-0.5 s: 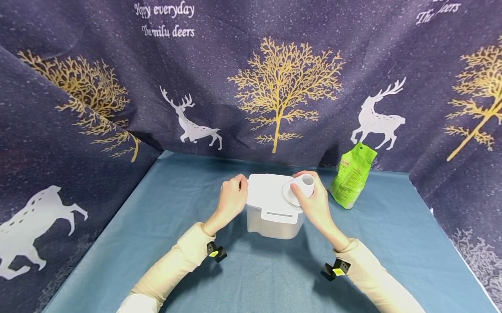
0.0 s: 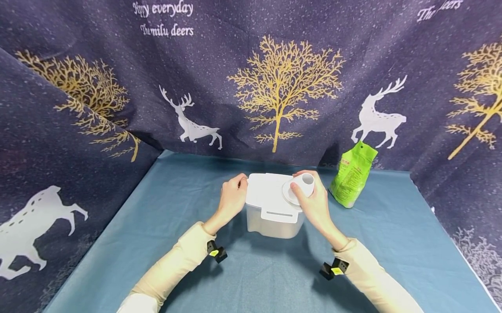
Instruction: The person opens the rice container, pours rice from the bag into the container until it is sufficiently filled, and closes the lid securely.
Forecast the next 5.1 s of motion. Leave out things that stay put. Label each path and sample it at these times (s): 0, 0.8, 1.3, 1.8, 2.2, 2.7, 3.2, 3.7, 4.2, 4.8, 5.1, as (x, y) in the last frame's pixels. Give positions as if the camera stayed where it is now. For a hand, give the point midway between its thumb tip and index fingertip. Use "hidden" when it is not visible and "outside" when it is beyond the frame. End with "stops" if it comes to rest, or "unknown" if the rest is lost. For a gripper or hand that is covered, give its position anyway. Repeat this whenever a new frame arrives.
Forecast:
left hand: (246, 182) (245, 180) (245, 177) (254, 175) (263, 180) (268, 183) (273, 185) stops
right hand: (293, 180) (294, 180) (294, 180) (304, 176) (311, 178) (313, 183) (313, 190) (314, 193) (312, 189) stops

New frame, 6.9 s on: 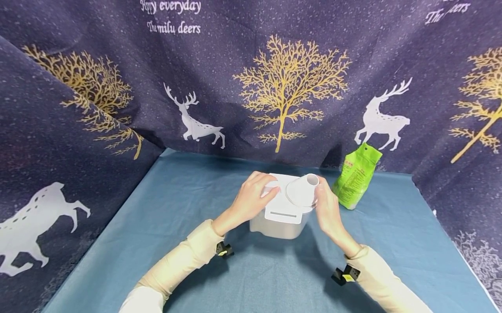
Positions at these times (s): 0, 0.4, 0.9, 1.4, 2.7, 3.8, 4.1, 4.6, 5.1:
white container lid with spout: (282, 194) (283, 193) (283, 191) (285, 190) (278, 182) (266, 173) (259, 169) (249, 164) (241, 162)
left hand: (278, 186) (278, 186) (279, 183) (280, 182) (271, 175) (253, 164) (246, 162) (234, 158) (226, 157)
right hand: (315, 181) (305, 183) (305, 180) (307, 179) (307, 174) (305, 180) (303, 183) stops

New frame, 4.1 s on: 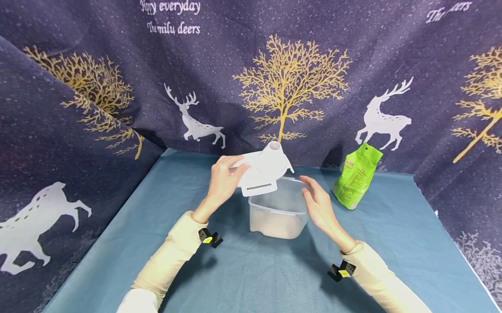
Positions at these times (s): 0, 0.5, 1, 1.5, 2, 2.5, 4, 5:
white container lid with spout: (259, 169) (249, 164) (242, 162) (239, 162) (232, 167) (224, 172) (216, 186) (215, 190)
left hand: (246, 162) (234, 158) (226, 157) (223, 158) (216, 162) (210, 169) (204, 182) (203, 187)

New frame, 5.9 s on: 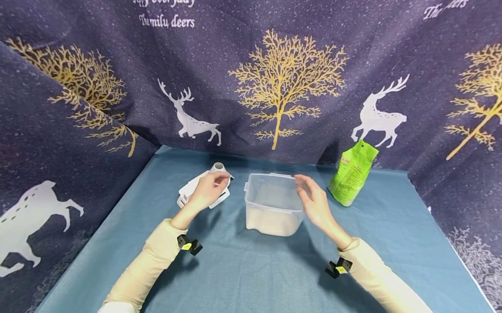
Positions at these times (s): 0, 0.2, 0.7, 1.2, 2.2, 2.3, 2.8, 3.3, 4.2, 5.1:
left hand: (226, 178) (235, 177) (244, 169) (253, 171) (254, 174) stops
right hand: (296, 182) (297, 182) (302, 180) (314, 179) (331, 188) (334, 189) (350, 191) (355, 193) (354, 193) (343, 188)

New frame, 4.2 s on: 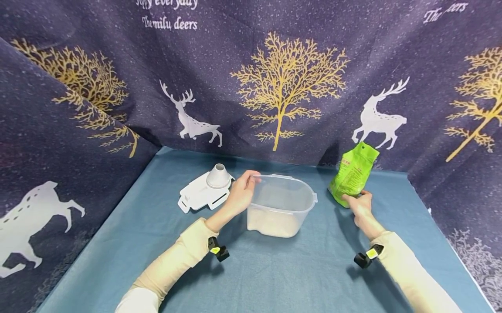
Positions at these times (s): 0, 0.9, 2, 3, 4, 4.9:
right hand: (354, 194) (344, 189) (344, 187) (341, 188) (339, 191) (336, 195)

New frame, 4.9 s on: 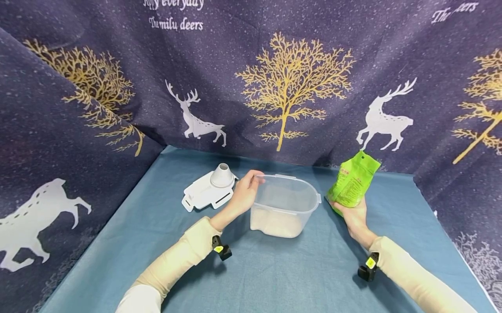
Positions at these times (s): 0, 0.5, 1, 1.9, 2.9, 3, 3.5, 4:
green rice bag: (353, 183) (350, 185) (349, 185) (348, 188) stops
right hand: (340, 196) (336, 198) (335, 198) (333, 202) (329, 206) stops

